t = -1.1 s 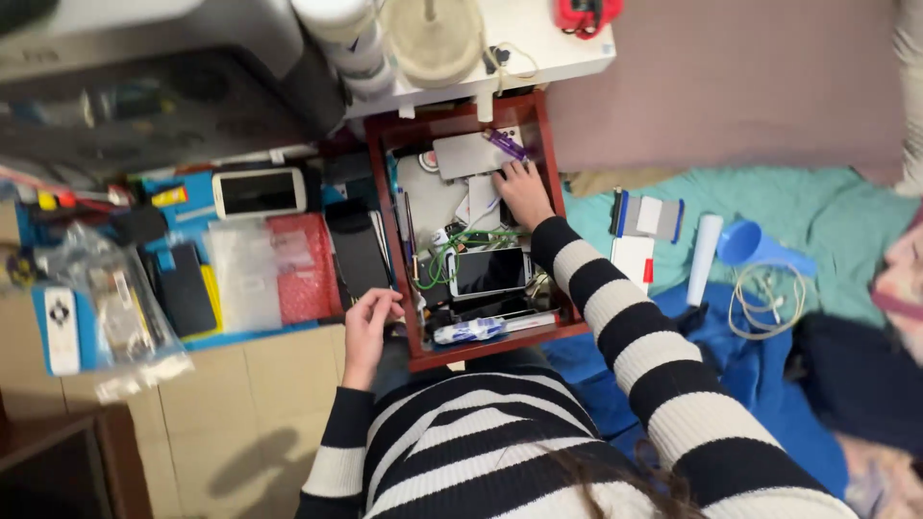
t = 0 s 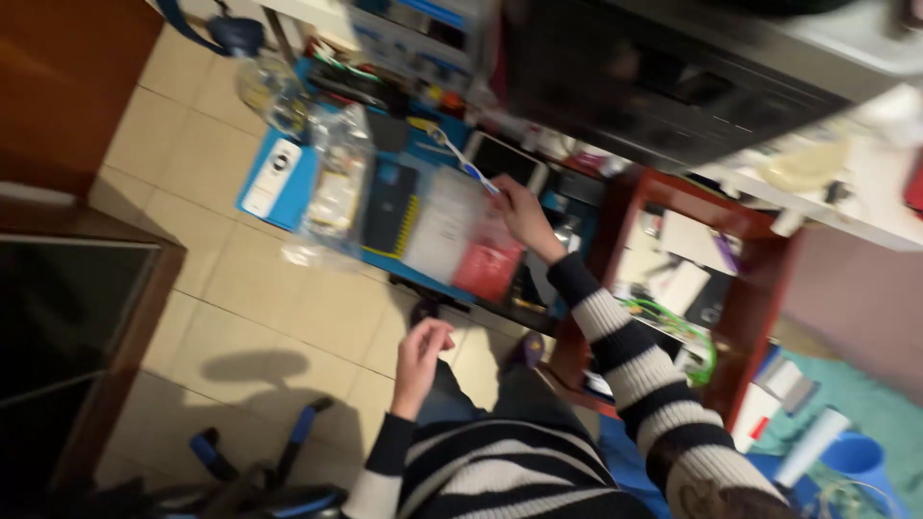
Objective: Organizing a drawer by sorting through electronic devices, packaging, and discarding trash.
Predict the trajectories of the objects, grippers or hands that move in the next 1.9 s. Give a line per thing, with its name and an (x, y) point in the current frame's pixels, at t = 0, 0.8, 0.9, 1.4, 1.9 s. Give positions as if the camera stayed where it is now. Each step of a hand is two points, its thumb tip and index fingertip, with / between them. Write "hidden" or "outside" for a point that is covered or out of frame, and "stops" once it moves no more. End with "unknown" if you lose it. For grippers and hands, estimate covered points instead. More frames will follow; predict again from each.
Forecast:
white and blue toothbrush: (464, 163) (370, 55) (370, 55) (388, 75) hidden
left hand: (443, 329)/(451, 333) (348, 309)/(358, 313) (351, 303)/(361, 309) (481, 284)/(484, 293) (581, 314)/(580, 321)
right hand: (496, 194)/(490, 184) (420, 76)/(417, 59) (419, 83)/(422, 85) (566, 321)/(565, 311) (630, 300)/(635, 286)

